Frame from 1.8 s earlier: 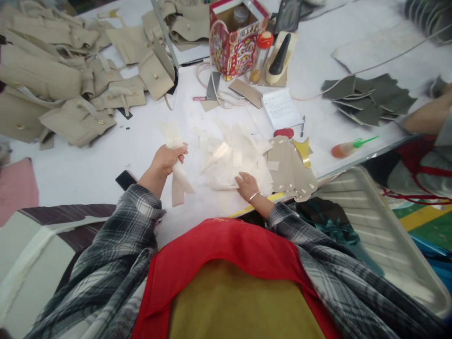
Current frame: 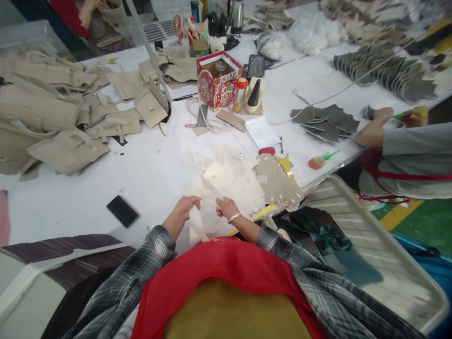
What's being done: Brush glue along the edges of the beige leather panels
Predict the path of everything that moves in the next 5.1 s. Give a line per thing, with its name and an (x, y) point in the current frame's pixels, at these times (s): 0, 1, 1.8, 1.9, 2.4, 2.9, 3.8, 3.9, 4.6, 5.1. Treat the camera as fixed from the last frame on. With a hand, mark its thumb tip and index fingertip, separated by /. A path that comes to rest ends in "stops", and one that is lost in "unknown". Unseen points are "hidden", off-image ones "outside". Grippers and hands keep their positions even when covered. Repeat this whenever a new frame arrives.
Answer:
small stack of cream strips: (194, 215) (211, 200) (193, 196) (194, 198) (200, 202) (197, 199) (203, 184) (213, 179) (192, 185) (193, 169)
loose heap of cream strips: (232, 182) (232, 182) (232, 182) (232, 182) (232, 182) (232, 182) (229, 177) (231, 177) (227, 179) (218, 177)
left hand: (206, 199)/(201, 200) (222, 183)/(214, 187) (203, 183)/(199, 183) (204, 184)/(200, 184) (214, 186)/(211, 185) (210, 186)/(207, 192) (212, 193)/(207, 189) (214, 192)/(211, 187) (199, 191)/(197, 192) (198, 178)/(196, 177)
right hand: (215, 198)/(215, 204) (220, 192)/(229, 201) (244, 202)/(247, 203) (242, 198)/(246, 204) (222, 204)/(216, 201) (214, 191)/(209, 198) (235, 178)/(240, 185) (235, 182)/(241, 182) (217, 188)/(216, 189) (236, 164)/(237, 162)

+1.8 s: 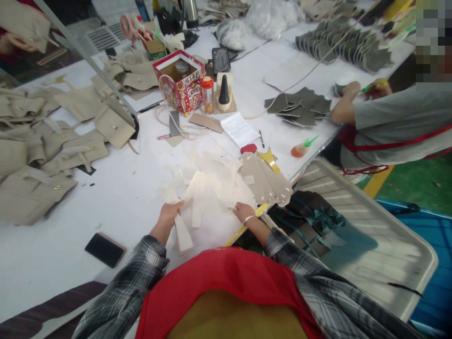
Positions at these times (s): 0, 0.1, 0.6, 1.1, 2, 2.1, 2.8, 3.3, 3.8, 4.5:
small stack of cream strips: (177, 218) (179, 221) (184, 226) (179, 225) (188, 200) (197, 191) (175, 205) (173, 186) (167, 189) (155, 195)
loose heap of cream strips: (215, 188) (215, 188) (215, 188) (215, 188) (212, 188) (215, 187) (210, 190) (199, 194) (200, 191) (205, 196)
left hand: (185, 202)/(182, 201) (186, 203)/(183, 202) (196, 204)/(194, 203) (191, 207)/(190, 213) (198, 208)/(193, 204) (201, 206)/(197, 200) (184, 210)/(182, 211) (181, 195)/(178, 194) unknown
right hand: (234, 209)/(237, 210) (231, 206)/(236, 212) (209, 221)/(203, 219) (197, 211)/(194, 218) (218, 188)/(225, 193) (220, 191)/(227, 189) (202, 201)/(202, 202) (216, 173)/(217, 170) (208, 193)/(208, 186) (201, 187)/(209, 196)

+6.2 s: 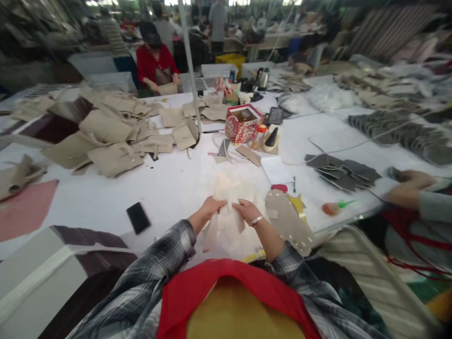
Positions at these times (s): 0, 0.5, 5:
small stack of cream strips: (215, 215) (224, 219) (226, 221)

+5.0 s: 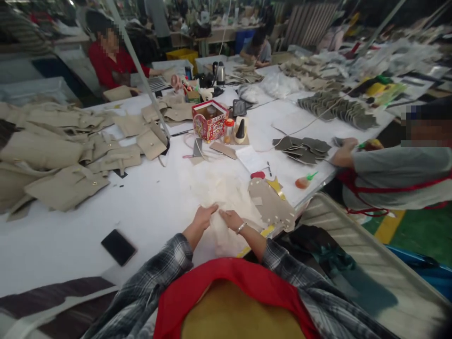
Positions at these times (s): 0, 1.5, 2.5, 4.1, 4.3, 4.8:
small stack of cream strips: (217, 222) (220, 233) (213, 212) (193, 222) (192, 217) (191, 247)
left hand: (221, 205)/(218, 205) (223, 215)/(221, 211) (219, 201)/(214, 207) (204, 207)/(201, 215) (203, 208)/(200, 213) (203, 240)/(199, 244)

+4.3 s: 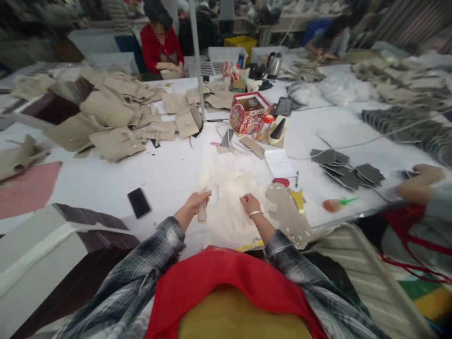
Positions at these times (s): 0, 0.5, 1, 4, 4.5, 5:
small stack of cream strips: (203, 198) (193, 224) (212, 212) (219, 208) (221, 216) (223, 213)
left hand: (215, 193)/(211, 197) (207, 222)/(202, 224) (224, 210)/(217, 214) (227, 203)/(223, 206) (233, 212)/(230, 212) (234, 214)/(230, 210)
right hand: (241, 199)/(243, 197) (214, 230)/(215, 226) (220, 216)/(225, 224) unknown

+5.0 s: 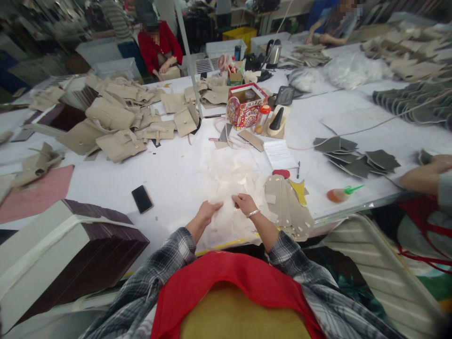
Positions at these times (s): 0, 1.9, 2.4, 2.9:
small stack of cream strips: (220, 205) (271, 150) (268, 162) (268, 162)
loose heap of cream strips: (237, 193) (237, 193) (236, 185) (227, 181)
left hand: (226, 204)/(224, 201) (197, 201)/(195, 205) (217, 158)/(215, 161) (208, 147)/(209, 147)
right hand: (232, 196)/(236, 204) (262, 148)/(264, 145) (218, 165)/(219, 161) (210, 152)/(207, 153)

